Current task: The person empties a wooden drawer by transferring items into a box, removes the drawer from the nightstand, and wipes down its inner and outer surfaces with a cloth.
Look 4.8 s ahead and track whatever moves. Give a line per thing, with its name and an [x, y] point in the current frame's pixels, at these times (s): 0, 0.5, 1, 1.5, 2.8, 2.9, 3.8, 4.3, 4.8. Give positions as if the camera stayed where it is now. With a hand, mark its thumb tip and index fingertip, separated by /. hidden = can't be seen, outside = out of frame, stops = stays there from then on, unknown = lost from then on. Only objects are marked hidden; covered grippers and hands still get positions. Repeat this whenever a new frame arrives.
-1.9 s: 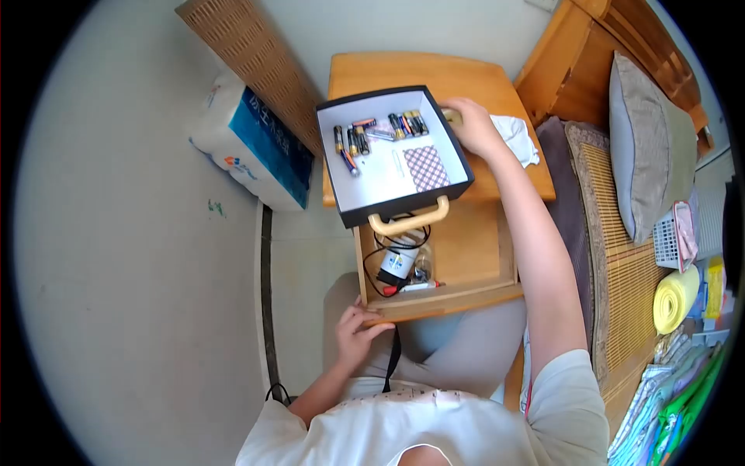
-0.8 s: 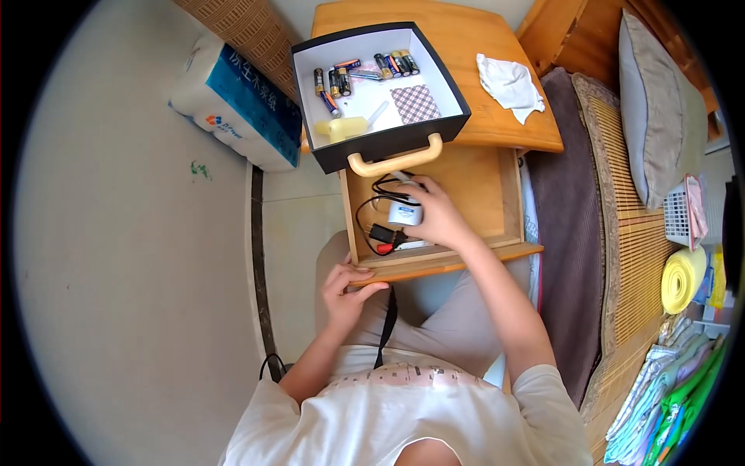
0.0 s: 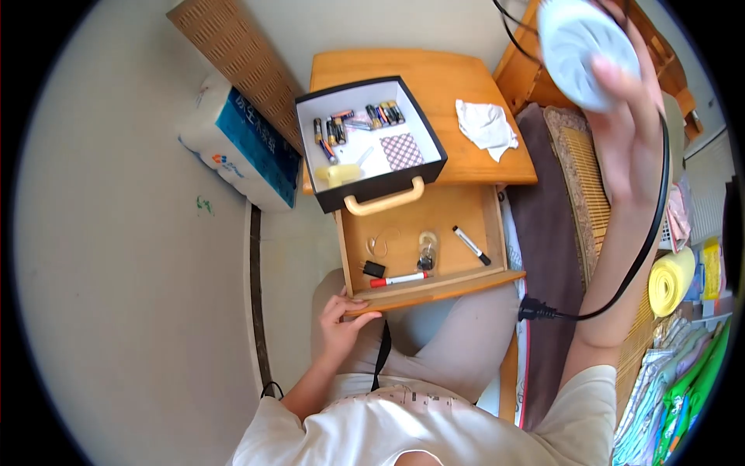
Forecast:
white electric device with black cord: [588, 52] [375, 109] [376, 128] stops
black-capped marker: [471, 245] [471, 245] [471, 245] [480, 220] hidden hidden hidden hidden hidden
small clear bottle with dark end: [427, 249] [427, 249] [427, 249] [427, 249] [448, 202] [409, 130] [390, 159] stops
black charger plug: [374, 269] [374, 269] [374, 269] [374, 269] [374, 269] [374, 269] [382, 273] [437, 213] [419, 157]
right hand: [602, 62]/[592, 8] [370, 126]/[358, 88] [492, 214]/[486, 213] [479, 222]/[479, 201] [451, 222]/[450, 180] [415, 156]/[416, 118] [393, 284]/[387, 267] [434, 234]/[437, 202] [421, 241]/[420, 237]

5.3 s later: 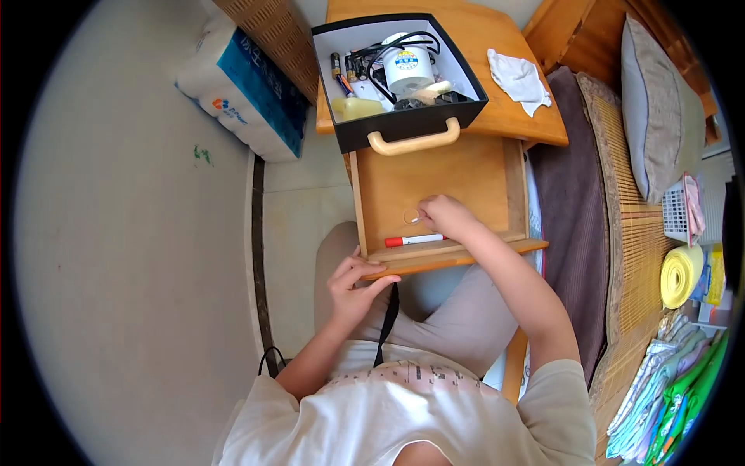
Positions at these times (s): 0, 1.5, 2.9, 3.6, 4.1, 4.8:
red-capped marker: [414, 240] [434, 219] [401, 89] stops
wooden drawer: [442, 196] [442, 196] [462, 256] [463, 273] [454, 272] [455, 265]
left hand: [395, 276]/[384, 266] [398, 278]/[387, 270] [335, 316]/[331, 264] [377, 322]/[381, 293] [374, 322]/[374, 294] [374, 316]/[379, 293]
right hand: [424, 220]/[426, 214] [434, 226]/[432, 219] [503, 362]/[501, 352] [464, 332]/[454, 333] [460, 325]/[466, 323] [498, 59]/[493, 53]

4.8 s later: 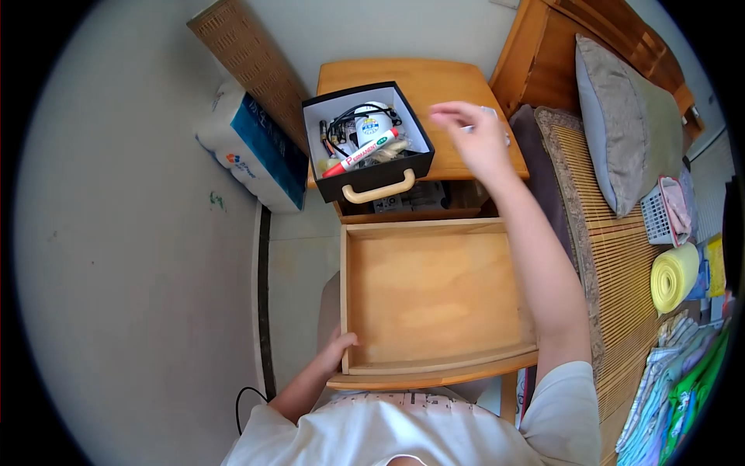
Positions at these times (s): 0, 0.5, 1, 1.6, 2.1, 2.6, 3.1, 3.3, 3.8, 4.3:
wooden drawer: [436, 299] [434, 294] [388, 355] outside outside outside outside [475, 462] outside [560, 464]
white wiping cloth: [498, 126] [477, 121] [507, 149] [588, 325] [619, 372] [481, 391] [447, 341] [412, 309] [650, 178] [569, 357]
left hand: [358, 340]/[364, 322] [345, 344]/[349, 330] outside/[292, 439] outside outside outside outside outside unknown
right hand: [437, 115]/[435, 111] [473, 132]/[475, 111] [503, 150]/[512, 152] [585, 317]/[551, 322] [613, 370]/[578, 369] [479, 387]/[470, 378] [451, 341]/[444, 335] [405, 305]/[398, 306] [579, 137]/[459, 204] [403, 341]/[401, 366]

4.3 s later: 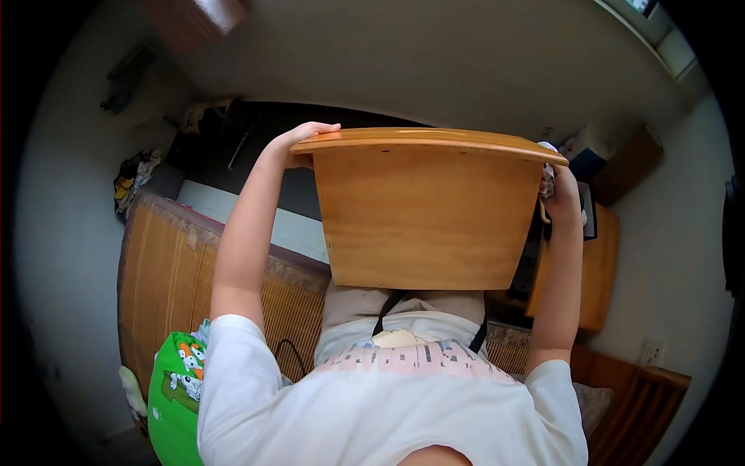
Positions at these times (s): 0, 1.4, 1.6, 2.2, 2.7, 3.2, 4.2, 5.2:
wooden drawer: [426, 210] [423, 224] [415, 216] [430, 222] [442, 231] [435, 225] [410, 227] [417, 240]
white wiping cloth: [547, 169] [555, 247] [555, 225] [514, 174] [351, 188] [365, 178] [392, 149] [322, 197]
left hand: [342, 125]/[343, 141] [336, 233]/[337, 218] [347, 218]/[351, 212] [304, 201]/[323, 194] [327, 194]/[345, 197] [329, 187]/[345, 191] [317, 194]/[368, 212] [313, 206]/[340, 188]
right hand: [550, 150]/[541, 151] [559, 246]/[562, 232] [543, 233]/[547, 224] [502, 187]/[514, 163] [350, 202]/[348, 171] [360, 194]/[363, 162] [370, 146]/[397, 161] [336, 218]/[323, 185]

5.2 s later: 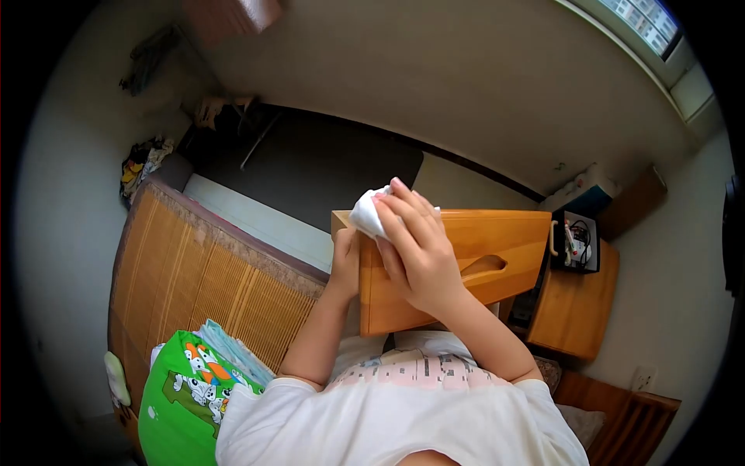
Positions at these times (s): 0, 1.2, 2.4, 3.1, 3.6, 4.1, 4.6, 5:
wooden drawer: [448, 262] [432, 232] [435, 228] [454, 230] [450, 222] [454, 225] [451, 223] [449, 221]
white wiping cloth: [372, 213] [384, 272] [459, 269] [509, 273] [431, 269] [470, 281] [507, 283] [515, 280]
left hand: [352, 219]/[377, 205] [398, 260]/[391, 272] [399, 293]/[395, 278] [399, 300]/[402, 290] [418, 286]/[414, 272] [427, 290]/[425, 277] [424, 288]/[422, 275] [422, 283]/[417, 269]
right hand: [382, 235]/[376, 202] [391, 287]/[388, 263] [457, 273]/[459, 263] [505, 280]/[509, 268] [431, 282]/[436, 271] [470, 291]/[472, 279] [504, 293]/[508, 282] [512, 287]/[516, 277]

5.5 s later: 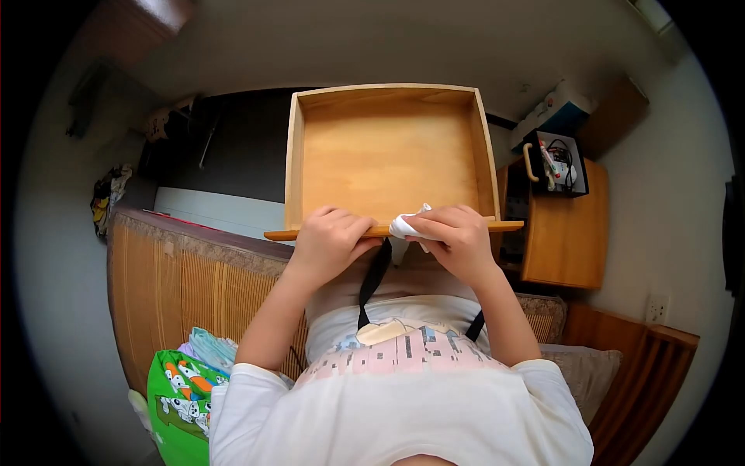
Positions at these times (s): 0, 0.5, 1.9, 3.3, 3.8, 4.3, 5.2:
wooden drawer: [391, 163] [393, 159] [419, 149] [400, 119] [381, 114] [389, 106] [396, 113]
white wiping cloth: [409, 226] [398, 212] [514, 217] [473, 194] [474, 162] [466, 175] [382, 211]
left hand: [374, 245]/[366, 227] [314, 229]/[306, 201] [418, 236]/[432, 186] [440, 233]/[422, 209] [423, 227]/[407, 204] [415, 222]/[398, 202] [384, 207]/[372, 189]
right hand: [423, 235]/[411, 219] [401, 219]/[397, 204] [511, 220]/[510, 206] [481, 196]/[466, 175] [482, 171]/[464, 146] [474, 177]/[455, 163] [368, 235]/[341, 221]

